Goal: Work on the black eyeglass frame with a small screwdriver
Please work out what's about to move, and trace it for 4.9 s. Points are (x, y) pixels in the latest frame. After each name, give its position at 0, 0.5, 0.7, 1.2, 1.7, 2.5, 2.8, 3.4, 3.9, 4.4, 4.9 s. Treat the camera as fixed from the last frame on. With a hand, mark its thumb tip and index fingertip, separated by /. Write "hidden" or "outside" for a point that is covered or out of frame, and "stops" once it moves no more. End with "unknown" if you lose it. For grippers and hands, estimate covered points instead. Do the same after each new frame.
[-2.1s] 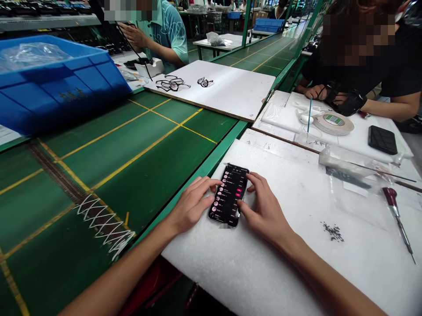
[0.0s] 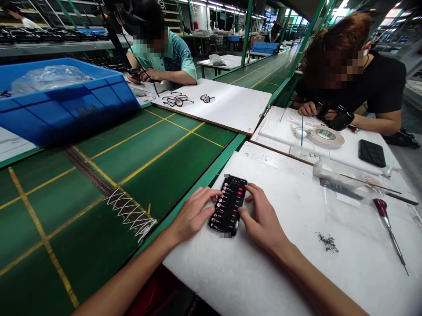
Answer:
right hand: (243, 209)/(243, 187) (245, 210)/(243, 188) (244, 210)/(242, 188) (242, 210)/(242, 188) (240, 209)/(243, 188) (239, 212)/(242, 188) (238, 216)/(243, 188) (242, 210)/(244, 188) (237, 212)/(243, 186) (237, 211)/(241, 186) (234, 216)/(241, 184)

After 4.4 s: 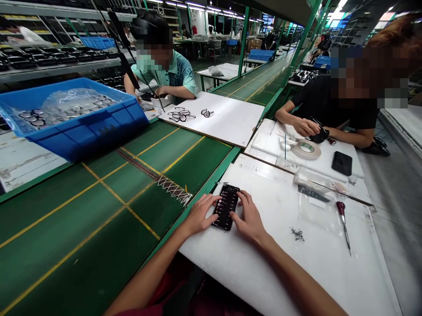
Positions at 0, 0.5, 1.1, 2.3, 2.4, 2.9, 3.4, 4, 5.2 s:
right hand: (233, 213)/(236, 193) (231, 216)/(236, 191) (233, 216)/(235, 193) (229, 220)/(232, 195) (232, 217)/(233, 194) (233, 214)/(233, 195) stops

